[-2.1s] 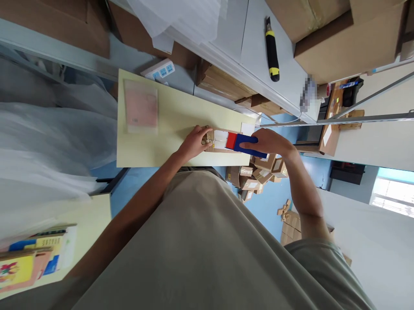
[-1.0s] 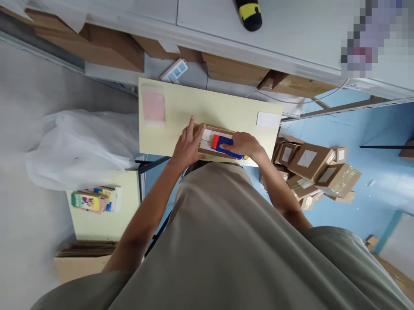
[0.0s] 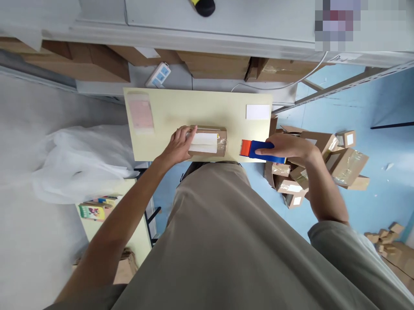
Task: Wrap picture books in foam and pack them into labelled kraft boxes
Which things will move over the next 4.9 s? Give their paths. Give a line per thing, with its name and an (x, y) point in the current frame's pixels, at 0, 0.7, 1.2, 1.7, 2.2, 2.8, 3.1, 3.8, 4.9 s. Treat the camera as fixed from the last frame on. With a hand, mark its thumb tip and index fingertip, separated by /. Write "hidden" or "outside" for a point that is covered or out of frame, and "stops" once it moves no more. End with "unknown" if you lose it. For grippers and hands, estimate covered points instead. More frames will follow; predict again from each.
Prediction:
small labelled kraft box: (206, 142) (208, 144) (214, 151) (214, 151) (209, 156) (209, 156) (211, 152) (185, 129) (175, 123)
orange and blue tape dispenser: (261, 151) (260, 148) (248, 154) (254, 126) (272, 55) outside stops
left hand: (201, 155)/(198, 127) (192, 139)/(191, 140) (197, 149)/(195, 143) (197, 148)/(193, 142) (219, 85)/(226, 57) (191, 110)/(194, 98) (192, 152)/(190, 150) (172, 132)/(168, 124) (163, 125)/(167, 118)
right hand: (252, 153)/(270, 159) (252, 151)/(267, 155) (244, 156)/(253, 154) unknown

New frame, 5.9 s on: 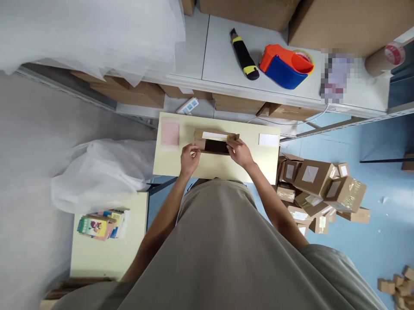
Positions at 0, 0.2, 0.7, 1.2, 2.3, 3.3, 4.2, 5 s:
small labelled kraft box: (215, 143) (213, 147) (213, 140) (215, 140) (225, 148) (235, 147) stops
foam-wrapped pink book: (170, 133) (170, 133) (170, 133) (170, 133) (170, 133) (167, 137) (209, 141) (218, 145)
left hand: (198, 151)/(199, 148) (199, 156)/(199, 150) (201, 158)/(195, 144) (206, 154)/(213, 144) (195, 153)/(196, 138) (162, 138)/(166, 139) (194, 133)/(194, 137) (206, 141)/(210, 147)
right hand: (229, 146)/(224, 144) (225, 143)/(224, 135) (232, 122)/(231, 118) (236, 130)/(232, 127) (221, 134)/(222, 128) unknown

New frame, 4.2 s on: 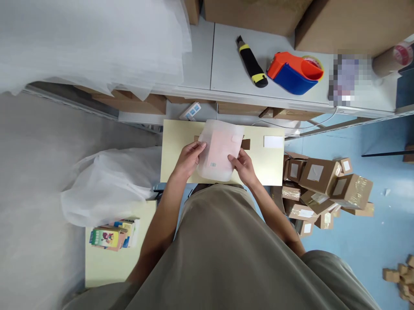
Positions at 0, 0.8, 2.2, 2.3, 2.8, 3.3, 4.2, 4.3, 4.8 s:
small labelled kraft box: (243, 145) (243, 145) (221, 149) (221, 149) (222, 149) (222, 148) (226, 154) stops
foam-wrapped pink book: (220, 150) (229, 154) (212, 151) (213, 150) (222, 149) (222, 149) hidden hidden hidden
left hand: (206, 143)/(205, 147) (219, 152)/(221, 156) (197, 157)/(200, 149) (197, 157)/(199, 147) (204, 155)/(203, 146) (218, 159)/(208, 140) (210, 153)/(211, 150) (210, 154)/(211, 152) (208, 151)/(209, 150)
right hand: (230, 155)/(229, 150) (235, 155)/(233, 151) (220, 154)/(217, 149) (223, 153)/(219, 148) (246, 146)/(245, 142) (229, 158)/(231, 150) (244, 154)/(242, 151) stops

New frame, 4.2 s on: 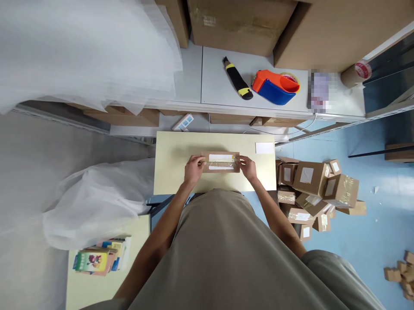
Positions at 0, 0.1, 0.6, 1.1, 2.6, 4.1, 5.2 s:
small labelled kraft box: (220, 162) (220, 163) (220, 163) (223, 163) (223, 163) (208, 163) (215, 163)
orange and blue tape dispenser: (276, 88) (276, 88) (276, 88) (272, 88) (192, 185) (201, 165) (219, 166)
left hand: (204, 162)/(205, 159) (204, 163)/(205, 161) (202, 160)/(203, 159) (248, 105)/(255, 104) (159, 178)/(171, 172) (201, 159)/(204, 163) (206, 167)/(206, 158)
right hand: (237, 161)/(236, 158) (237, 162)/(236, 160) (238, 159)/(237, 159) (270, 95)/(280, 82) (183, 201)/(195, 183) (193, 169)/(213, 169) (215, 170)/(229, 172)

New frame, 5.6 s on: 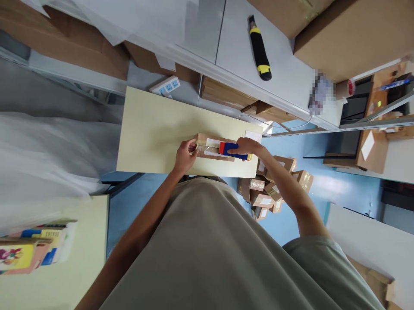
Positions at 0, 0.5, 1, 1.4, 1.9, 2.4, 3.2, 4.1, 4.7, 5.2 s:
small labelled kraft box: (213, 148) (218, 149) (223, 151) (224, 150) (223, 150) (224, 151) (203, 135) stops
orange and blue tape dispenser: (234, 151) (239, 153) (272, 159) (257, 159) (252, 158) (250, 149) (232, 149) (239, 182) (268, 172) (281, 168)
left hand: (196, 150)/(195, 139) (202, 143)/(199, 142) (205, 144)/(202, 143) (207, 144)/(205, 143) (207, 144)/(203, 143) (208, 145)/(205, 143) (181, 149)/(179, 143) (238, 195)/(237, 191) (286, 183)/(285, 180) (306, 178)/(304, 179)
right hand: (225, 156)/(238, 155) (235, 156)/(237, 153) (268, 163)/(273, 166) (254, 162)/(259, 160) (249, 160)/(249, 159) (249, 150)/(248, 156) (230, 153)/(231, 153) (232, 197)/(240, 184) (262, 186)/(270, 171) (275, 180)/(282, 168)

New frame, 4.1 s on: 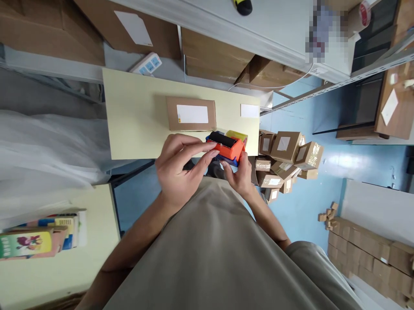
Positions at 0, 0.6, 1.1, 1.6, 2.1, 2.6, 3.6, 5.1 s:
orange and blue tape dispenser: (227, 147) (263, 135) (279, 130) (284, 128) (277, 141) (269, 143) (271, 152) (271, 161)
left hand: (218, 151)/(215, 145) (279, 133)/(278, 130) (306, 126)/(303, 128) (319, 122)/(305, 127) (303, 110)/(290, 122) (298, 109)/(283, 127) (294, 139)/(306, 126) (291, 148)/(303, 137)
right hand: (221, 164)/(230, 150) (257, 151)/(264, 134) (273, 144)/(280, 129) (282, 143)/(284, 133) (279, 156)/(282, 146) (274, 158)/(271, 148) (276, 170)/(276, 160) (276, 181)/(277, 169)

